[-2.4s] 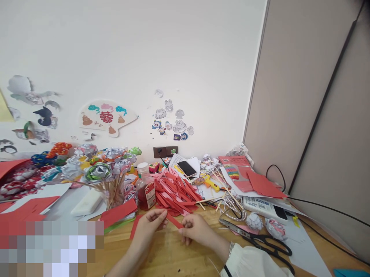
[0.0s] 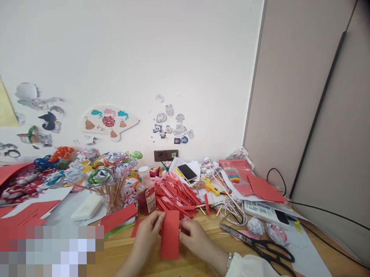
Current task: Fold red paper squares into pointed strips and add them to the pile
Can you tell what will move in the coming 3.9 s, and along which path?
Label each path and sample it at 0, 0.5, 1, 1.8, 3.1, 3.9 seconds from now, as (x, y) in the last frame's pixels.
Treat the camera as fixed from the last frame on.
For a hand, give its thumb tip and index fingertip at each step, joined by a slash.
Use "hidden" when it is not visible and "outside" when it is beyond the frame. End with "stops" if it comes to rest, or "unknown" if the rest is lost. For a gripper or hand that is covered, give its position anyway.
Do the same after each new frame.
red paper rectangle: (170, 235) (177, 240) (178, 243) (171, 227) (173, 240) (172, 244)
left hand: (167, 213)/(166, 223) (175, 220)/(172, 230) (178, 223)/(174, 231) (170, 215)/(163, 225) (181, 229)/(179, 231) (182, 228)/(180, 233)
right hand: (173, 231)/(171, 233) (176, 225)/(183, 234) (177, 224)/(185, 231) (185, 217)/(193, 231) (177, 226)/(179, 219) (177, 226)/(182, 224)

